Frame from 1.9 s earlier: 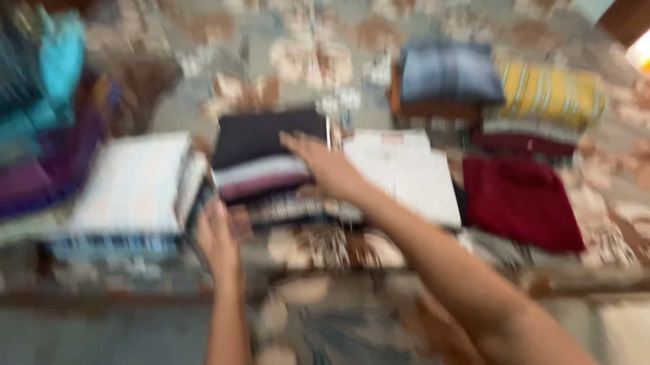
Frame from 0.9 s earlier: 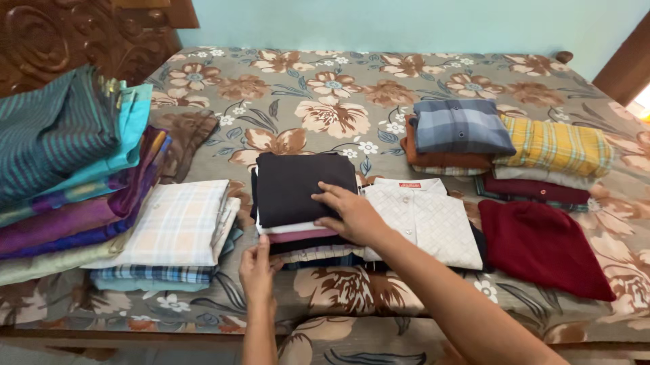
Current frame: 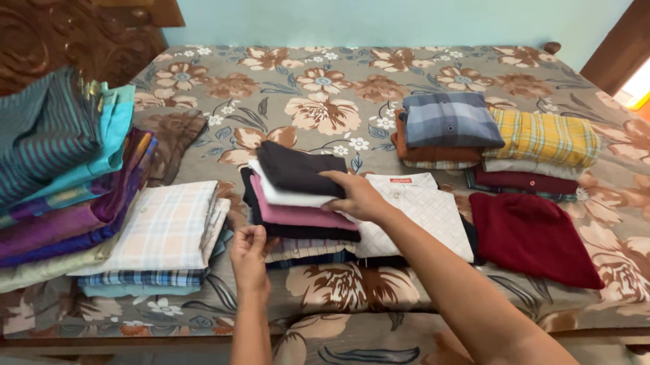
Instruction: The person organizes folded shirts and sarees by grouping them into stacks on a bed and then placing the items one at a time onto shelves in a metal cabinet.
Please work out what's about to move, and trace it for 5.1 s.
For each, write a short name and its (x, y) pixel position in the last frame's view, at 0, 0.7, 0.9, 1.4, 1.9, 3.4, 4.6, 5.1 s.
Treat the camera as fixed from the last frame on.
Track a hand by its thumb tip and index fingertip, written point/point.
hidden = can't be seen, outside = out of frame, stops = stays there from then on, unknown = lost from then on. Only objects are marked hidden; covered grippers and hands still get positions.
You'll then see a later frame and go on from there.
bundle of folded black, white and pink T-shirts: (301, 187) (307, 189) (310, 176) (463, 159) (581, 196) (562, 217) stops
left hand: (260, 228)/(259, 231) (284, 188)/(265, 200) (280, 171)/(279, 175) (406, 161)/(390, 152) (528, 206)/(500, 196) (354, 242)/(331, 216) (338, 231)/(318, 210) (335, 238)/(315, 215)
right hand: (324, 211)/(320, 175) (342, 211)/(347, 175) (397, 203)/(383, 214) (522, 158)/(475, 171) (608, 224)/(597, 217) (381, 249)/(384, 217) (384, 248)/(387, 221) (381, 251)/(383, 223)

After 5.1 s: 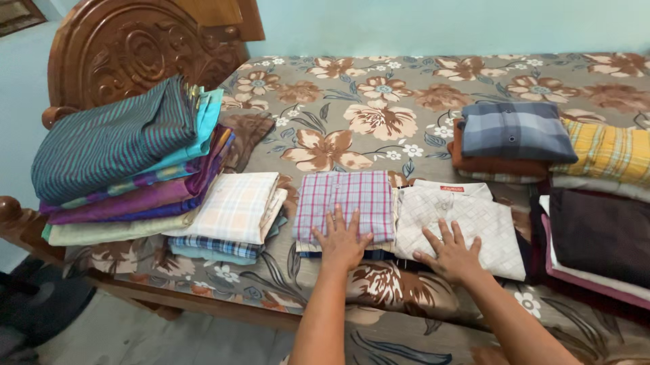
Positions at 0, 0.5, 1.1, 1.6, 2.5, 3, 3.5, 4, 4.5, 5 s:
left hand: (371, 234)/(356, 209) (373, 235)/(357, 210) (372, 233)/(357, 208) (372, 233)/(357, 208) (372, 230)/(357, 205) (370, 231)/(355, 206) (369, 232)/(353, 207) (370, 231)/(356, 206) (370, 230)/(355, 204) (427, 236)/(417, 210)

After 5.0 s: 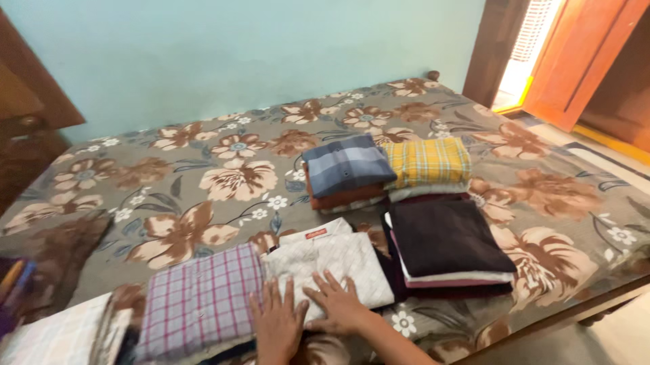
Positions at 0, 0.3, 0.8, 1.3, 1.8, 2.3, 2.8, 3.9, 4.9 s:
left hand: (304, 301)/(288, 276) (304, 300)/(287, 276) (311, 350)/(291, 318) (307, 362)/(284, 327) (289, 353)/(260, 322) (297, 349)/(274, 323) (297, 352)/(275, 323) (295, 352)/(274, 322) (298, 328)/(272, 297)
right hand: (307, 329)/(306, 287) (310, 333)/(305, 285) (314, 336)/(306, 289) (310, 324)/(305, 282) (285, 339)/(278, 304) (303, 340)/(300, 299) (302, 344)/(300, 302) (301, 344)/(299, 303) (306, 304)/(313, 265)

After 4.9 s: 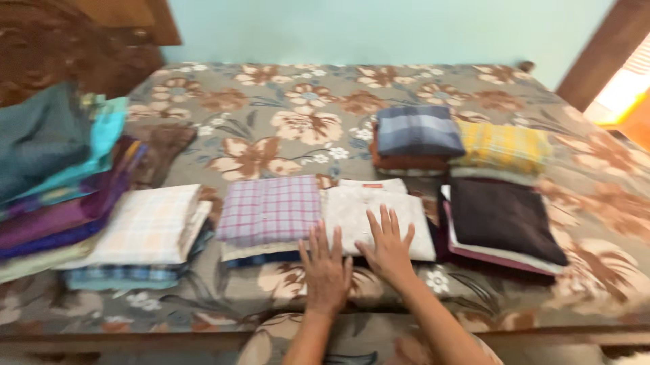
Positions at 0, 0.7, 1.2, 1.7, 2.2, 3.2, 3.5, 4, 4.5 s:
folded blue checked shirt: (418, 132) (418, 132) (422, 103) (363, 203) (366, 191) (365, 184) (369, 207) (377, 206) (383, 196)
left hand: (352, 259)/(336, 227) (381, 235)/(369, 212) (381, 232)/(368, 212) (367, 234)/(362, 217) (333, 222)/(322, 186) (349, 208)/(335, 179) (368, 244)/(369, 205) (349, 191)/(328, 170) (361, 167)/(349, 146)
right hand: (358, 245)/(371, 213) (409, 166)/(404, 126) (435, 117)/(444, 92) (384, 243)/(375, 194) (394, 224)/(363, 196) (423, 183)/(385, 199) (395, 177)/(389, 183) (382, 187)/(395, 171) (385, 178)/(391, 169)

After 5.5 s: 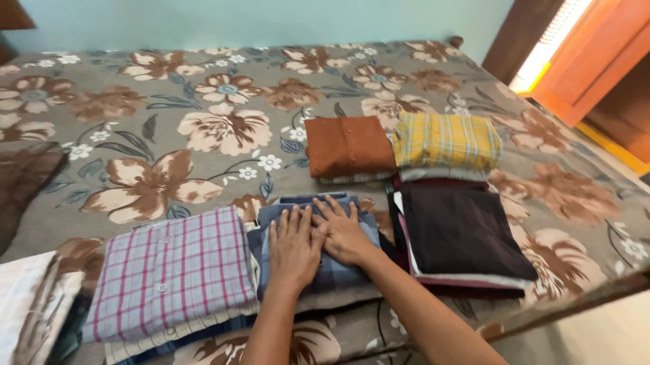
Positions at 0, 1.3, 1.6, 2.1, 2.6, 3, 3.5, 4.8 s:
left hand: (320, 222)/(303, 198) outside outside outside/(269, 338) (275, 182)/(225, 131) (275, 169)/(236, 126) (280, 155)/(252, 118) (276, 108)/(229, 54)
right hand: (310, 232)/(304, 210) outside outside outside/(307, 314) (282, 184)/(290, 125) (275, 172)/(283, 119) (276, 159)/(271, 121) (279, 121)/(279, 61)

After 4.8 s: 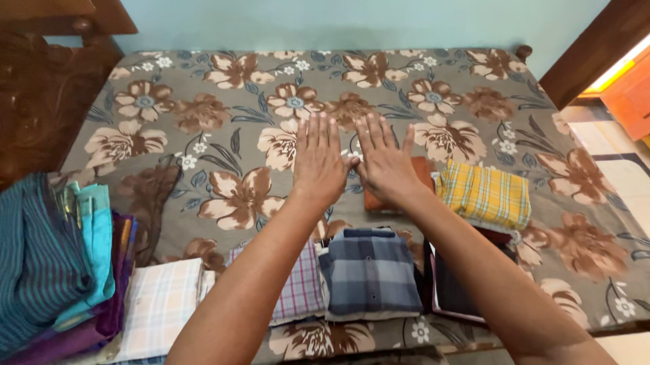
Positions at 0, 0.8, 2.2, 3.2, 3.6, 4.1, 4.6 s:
left hand: (357, 157)/(331, 117) (350, 167)/(324, 129) (336, 194)/(310, 144) (278, 162)/(247, 130) (268, 179)/(234, 146) (237, 194)/(203, 165) (190, 206)/(147, 182)
right hand: (356, 162)/(362, 121) (348, 172)/(356, 130) (331, 194)/(341, 148) (280, 165)/(280, 128) (266, 185)/(270, 150) (241, 203)/(246, 168) (195, 223)/(191, 184)

